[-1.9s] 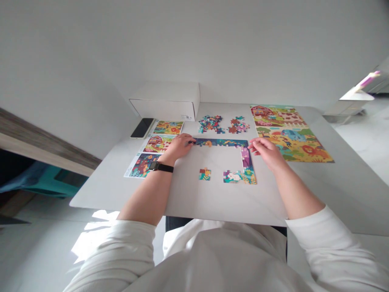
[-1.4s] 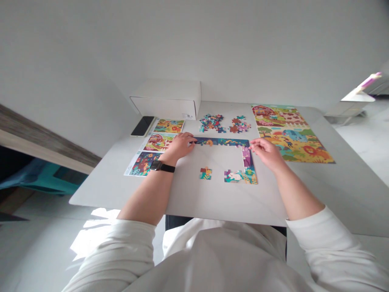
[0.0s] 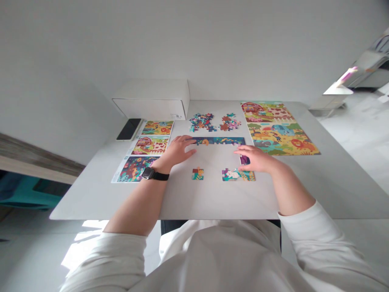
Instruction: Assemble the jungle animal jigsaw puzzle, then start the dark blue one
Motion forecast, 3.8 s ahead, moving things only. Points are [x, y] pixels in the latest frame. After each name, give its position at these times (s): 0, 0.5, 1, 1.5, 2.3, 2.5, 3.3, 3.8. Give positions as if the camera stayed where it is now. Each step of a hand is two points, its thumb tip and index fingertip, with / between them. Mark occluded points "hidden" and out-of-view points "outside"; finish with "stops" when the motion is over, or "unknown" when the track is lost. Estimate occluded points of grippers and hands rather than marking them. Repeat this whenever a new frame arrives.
left hand: [195, 150]/[196, 144] [199, 175]/[200, 169] [204, 178]/[206, 172] [202, 157]/[201, 157] [198, 150]/[198, 151] stops
right hand: [238, 169]/[232, 154] [236, 160]/[232, 151] [235, 159]/[231, 152] [238, 152]/[234, 148] [222, 124]/[220, 120] [210, 125]/[209, 119] [218, 126]/[218, 122] [212, 122]/[212, 118]

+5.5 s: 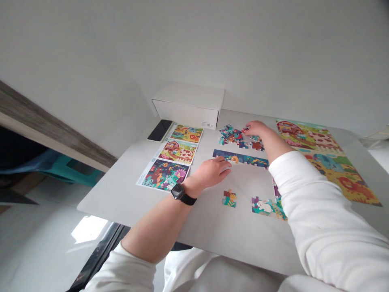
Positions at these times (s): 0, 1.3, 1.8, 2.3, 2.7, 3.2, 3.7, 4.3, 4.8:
dark blue puzzle piece with red pattern: hidden [250, 179] [246, 181] [238, 173] [214, 163] [213, 171] stops
left hand: [228, 170]/[230, 169] [244, 175]/[241, 174] [242, 180]/[239, 180] [233, 174]/[229, 171] [212, 165]/[207, 163] [210, 171]/[207, 171] [211, 171]/[207, 167] [213, 172]/[211, 169] [213, 169]/[211, 165]

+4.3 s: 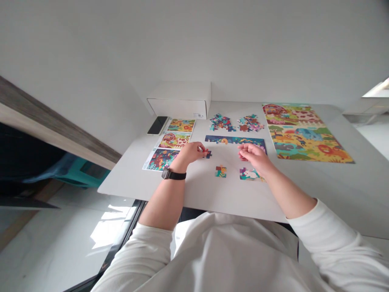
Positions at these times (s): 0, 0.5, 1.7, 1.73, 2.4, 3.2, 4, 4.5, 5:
dark purple puzzle piece: hidden hidden [232, 117] [232, 117] [231, 114] [247, 146] [231, 151] stops
left hand: [206, 154]/[204, 152] [206, 152]/[203, 149] [199, 143]/[202, 141] [199, 143]/[202, 141] [203, 144]/[202, 141] [219, 148]/[220, 146] [227, 155]/[225, 154] [224, 158]/[227, 145] [225, 159]/[230, 151]
right hand: [238, 152]/[238, 149] [238, 151]/[239, 148] [228, 118]/[231, 117] [227, 120]/[230, 118] [229, 116]/[231, 114] [246, 143]/[247, 139] [233, 152]/[236, 151] stops

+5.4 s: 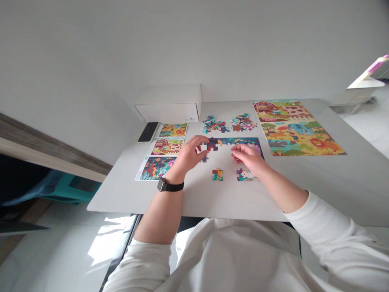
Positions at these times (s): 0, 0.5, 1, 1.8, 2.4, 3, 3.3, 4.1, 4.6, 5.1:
dark purple puzzle piece: [211, 145] [200, 144] [202, 150] stops
left hand: [208, 152]/[209, 144] [195, 150]/[197, 143] [197, 153]/[200, 151] [201, 158]/[201, 154] [201, 161]/[203, 153] [201, 161]/[202, 154] [200, 162]/[202, 154] [201, 159]/[203, 150] [201, 159]/[203, 149] [204, 156]/[205, 147]

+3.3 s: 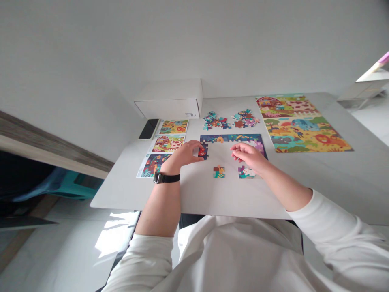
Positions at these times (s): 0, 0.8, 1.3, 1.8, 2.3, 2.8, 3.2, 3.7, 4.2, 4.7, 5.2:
left hand: [202, 159]/[203, 150] [202, 156]/[204, 147] [203, 156]/[205, 146] [205, 153]/[206, 144] [202, 148]/[203, 140] [199, 145]/[200, 140] [200, 147]/[201, 143] [199, 146]/[201, 142] [200, 146]/[200, 141] [200, 146]/[201, 142] [198, 139]/[201, 135]
right hand: [232, 153]/[231, 151] [230, 154]/[230, 152] [230, 154]/[230, 153] [230, 155]/[230, 153] [230, 154]/[230, 153] [230, 154]/[230, 153] [230, 154]/[230, 153] [234, 151]/[232, 150] [262, 144]/[257, 140] [261, 145]/[255, 141] [260, 140]/[256, 138]

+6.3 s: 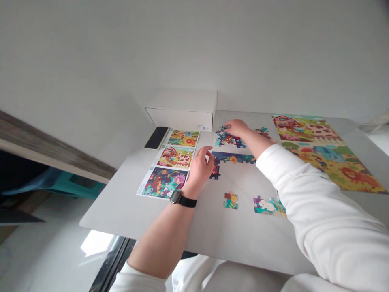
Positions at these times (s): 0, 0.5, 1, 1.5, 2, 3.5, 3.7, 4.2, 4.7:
light teal patterned puzzle piece: hidden hidden hidden [234, 128] [259, 173] [243, 177] [240, 175] [215, 168] [214, 192]
left hand: [210, 157]/[212, 149] [211, 157]/[214, 150] [211, 156]/[213, 150] [212, 156]/[215, 149] [239, 173]/[237, 167] [242, 181]/[236, 177] [239, 178]/[231, 174] [211, 172]/[206, 171] [210, 198]/[206, 194]

